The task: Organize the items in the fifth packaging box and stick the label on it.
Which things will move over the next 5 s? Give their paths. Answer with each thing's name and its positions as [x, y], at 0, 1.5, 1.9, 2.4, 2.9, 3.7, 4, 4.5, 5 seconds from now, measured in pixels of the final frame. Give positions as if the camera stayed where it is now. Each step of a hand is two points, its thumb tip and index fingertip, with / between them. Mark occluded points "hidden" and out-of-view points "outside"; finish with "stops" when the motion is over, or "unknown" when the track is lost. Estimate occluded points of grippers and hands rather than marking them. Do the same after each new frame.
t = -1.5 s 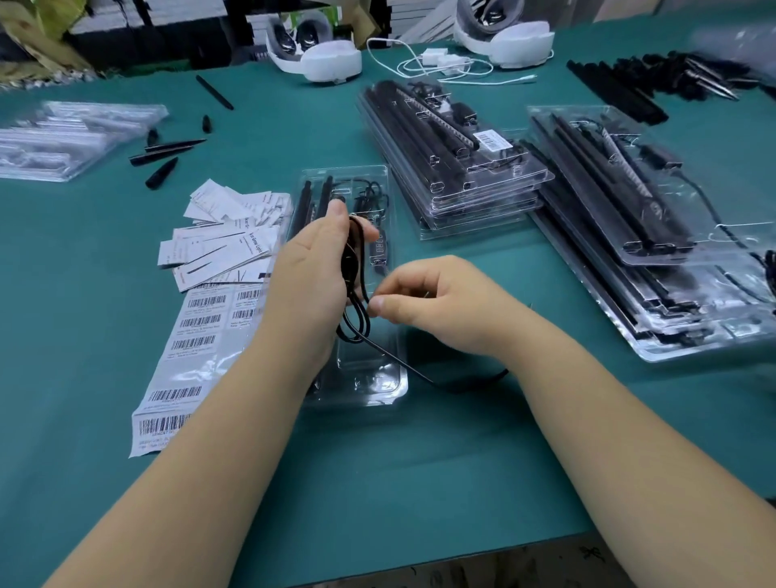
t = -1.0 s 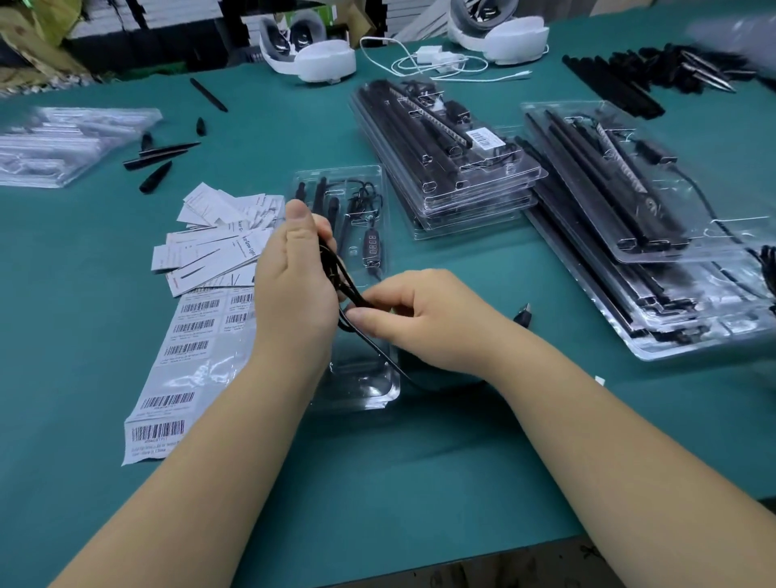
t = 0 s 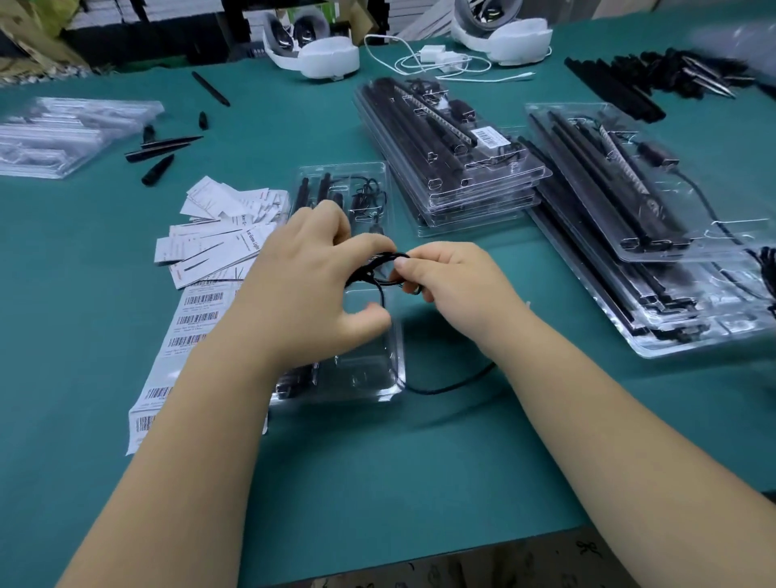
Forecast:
black coiled USB cable: [376, 268] [384, 254] [386, 247] [389, 258] [340, 251] [388, 256] [389, 254] [384, 278] [375, 283]
left hand: [383, 298]/[387, 247] [403, 255]/[376, 291] [392, 223]/[386, 277] [422, 254]/[411, 284] [338, 208]/[354, 243] [434, 277]/[418, 272] [411, 257]/[407, 275] [380, 271]/[375, 266] [371, 290]/[369, 292]
right hand: [395, 259]/[393, 284] [416, 240]/[406, 230] [405, 245]/[397, 239] [394, 246]/[409, 259] [401, 365]/[377, 347] [401, 258]/[407, 248] [421, 246]/[406, 215] [402, 293]/[362, 239] [384, 275]/[376, 259]

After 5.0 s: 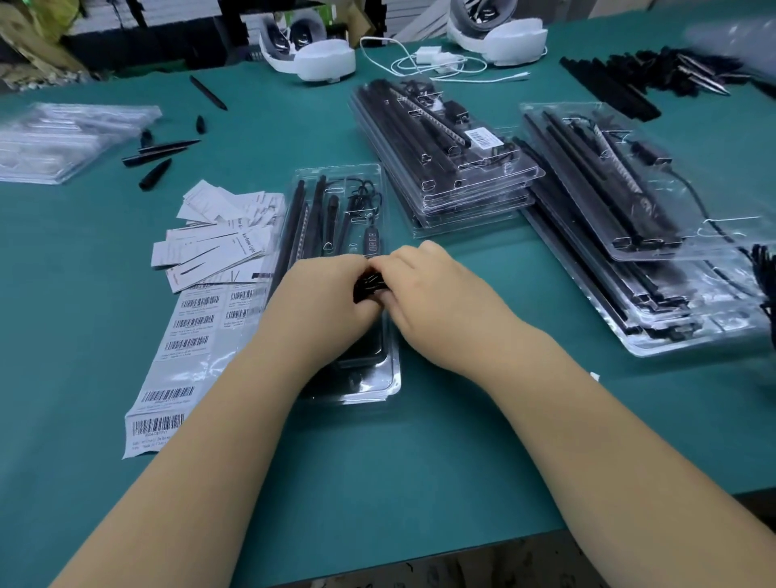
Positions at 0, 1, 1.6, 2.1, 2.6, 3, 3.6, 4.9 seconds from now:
black coiled USB cable: [369, 285] [405, 271] [412, 266] [402, 292] [396, 259] [387, 260] [401, 270] hidden
clear plastic blister pack with black rods: [335, 274] [342, 279] [339, 276] [334, 288] [328, 289] [330, 285] [330, 282] [323, 281]
left hand: [365, 292]/[363, 295] [385, 222]/[385, 240] [400, 291]/[369, 278] [376, 276]/[340, 275] [372, 275]/[330, 271] [375, 264]/[335, 262] [377, 252]/[335, 252] [371, 281]/[349, 302]
right hand: [378, 277]/[370, 261] [391, 285]/[377, 219] [416, 270]/[435, 267] [395, 312]/[416, 302] [406, 267]/[410, 267] [402, 257]/[401, 285] [405, 259]/[415, 282] [365, 292]/[374, 297]

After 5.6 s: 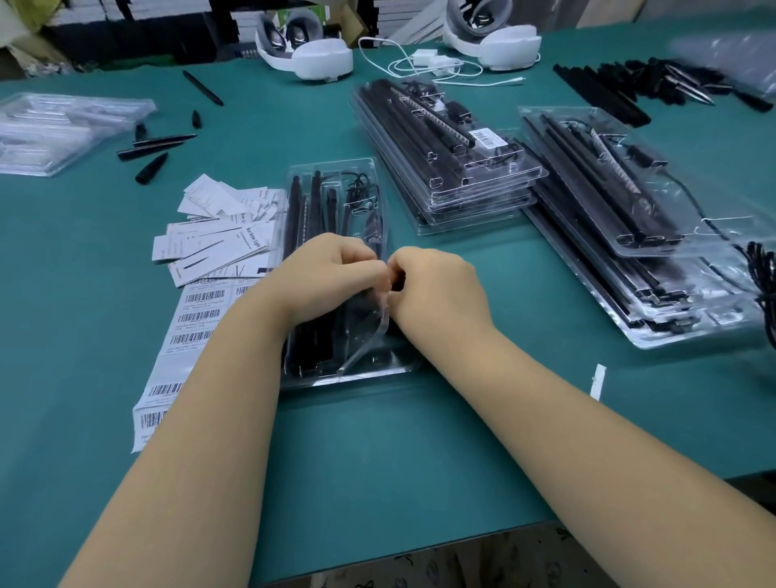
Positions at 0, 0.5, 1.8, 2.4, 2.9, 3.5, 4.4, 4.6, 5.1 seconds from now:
black coiled USB cable: [398, 282] [386, 325] [379, 299] [379, 299] [386, 282] stops
clear plastic blister pack with black rods: [344, 274] [338, 272] [340, 267] [345, 264] [347, 257] stops
left hand: [390, 279]/[361, 295] [382, 276]/[366, 298] [378, 307]/[389, 249] [394, 302]/[390, 242] [397, 293]/[391, 235] [395, 298]/[391, 232] [399, 293]/[392, 239] [399, 293]/[392, 239] [218, 259]/[213, 250]
right hand: [375, 281]/[387, 277] [360, 336]/[357, 325] [419, 322]/[396, 328] [420, 298]/[403, 318] [411, 296]/[395, 272] [403, 293]/[403, 256] [416, 291]/[399, 258] [415, 291]/[395, 261] [409, 320]/[394, 259]

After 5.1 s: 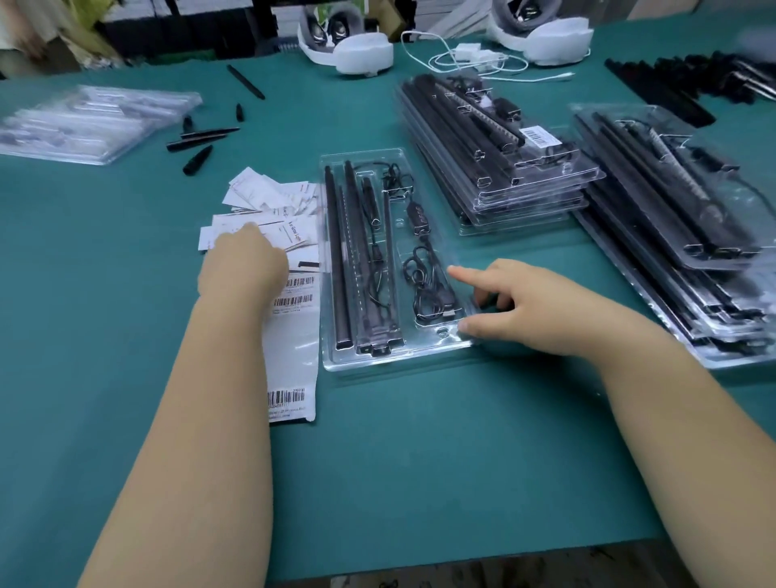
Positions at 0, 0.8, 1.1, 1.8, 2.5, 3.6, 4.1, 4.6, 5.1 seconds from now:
white printed paper label card: hidden [429, 261] [465, 240] [509, 228] [504, 268] [484, 279] [468, 273] [442, 262] [434, 263]
left hand: [260, 252]/[255, 243] [408, 251]/[399, 272] [441, 284]/[441, 273] [483, 331]/[453, 288] [495, 336]/[430, 303] [470, 313]/[422, 308] [465, 302]/[416, 296] [466, 306]/[414, 302] [475, 302]/[414, 298]
right hand: [451, 323]/[436, 260] [439, 316]/[417, 248] [469, 237]/[456, 252] [538, 216]/[509, 237] [518, 266]/[499, 257] [493, 274]/[476, 260] [477, 272]/[461, 255] [460, 257]/[457, 252] [453, 303]/[456, 270]

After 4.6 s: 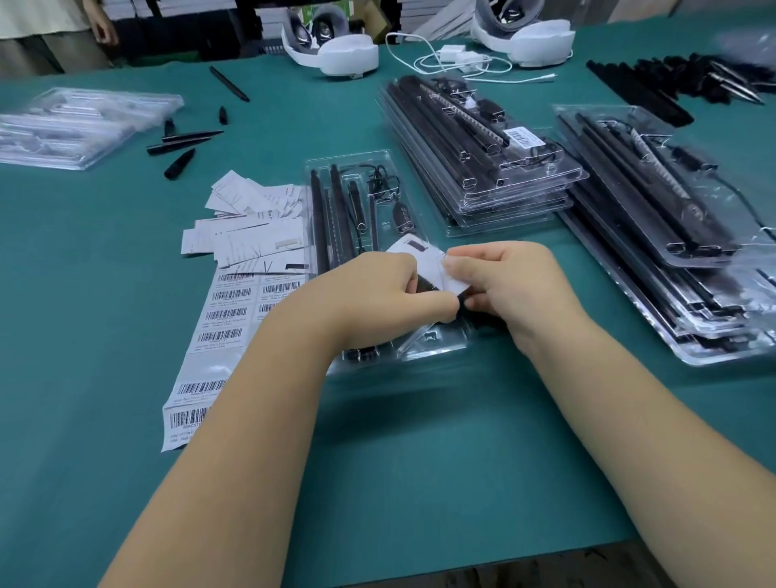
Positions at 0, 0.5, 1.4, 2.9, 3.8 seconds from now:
white printed paper label card: [428, 264] [420, 266] [422, 264] [413, 270] [415, 269]
left hand: [453, 309]/[401, 305] [461, 305]/[401, 302] [459, 305]/[404, 302] [410, 309]/[413, 258] [422, 290]/[420, 253]
right hand: [446, 259]/[443, 254] [440, 306]/[442, 273] [445, 294]/[441, 276] [451, 275]/[429, 285] [436, 278]/[441, 290]

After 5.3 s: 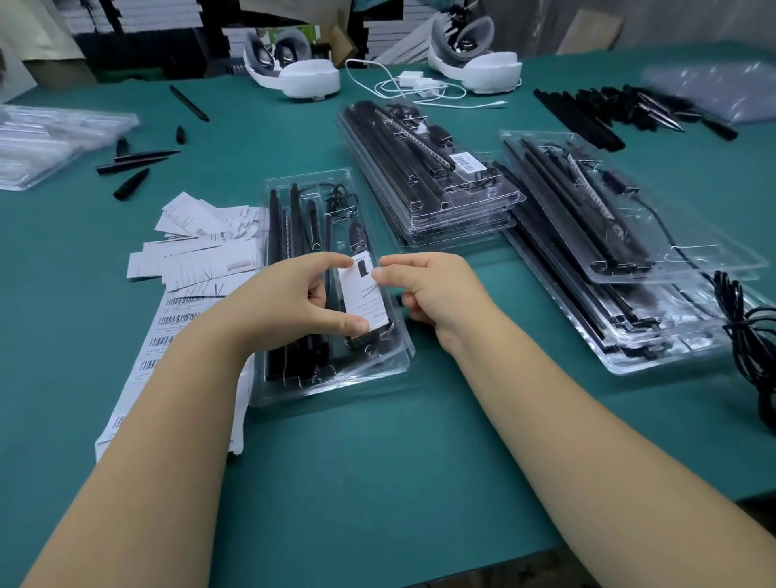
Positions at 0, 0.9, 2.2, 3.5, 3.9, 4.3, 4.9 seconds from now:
black coiled USB cable: [367, 336] [367, 336] [367, 336] [339, 312] [320, 301] [325, 284] [332, 282]
clear plastic blister pack with black rods: [325, 281] [331, 288] [330, 285] [305, 263] [287, 245] [284, 235] [289, 247]
white printed paper label card: [363, 292] [366, 302] [369, 302] [350, 266] [343, 270] [343, 257] [346, 259]
left hand: [368, 326]/[360, 258] [375, 332]/[372, 267] [393, 350]/[374, 261] [277, 243]/[291, 271] [256, 230]/[267, 245] [252, 221]/[257, 238] [263, 235]/[269, 249]
right hand: [371, 274]/[376, 264] [381, 276]/[383, 298] [381, 296]/[413, 335] [378, 263]/[396, 294] [360, 273]/[357, 310] [336, 308]/[356, 350] [347, 321]/[353, 334]

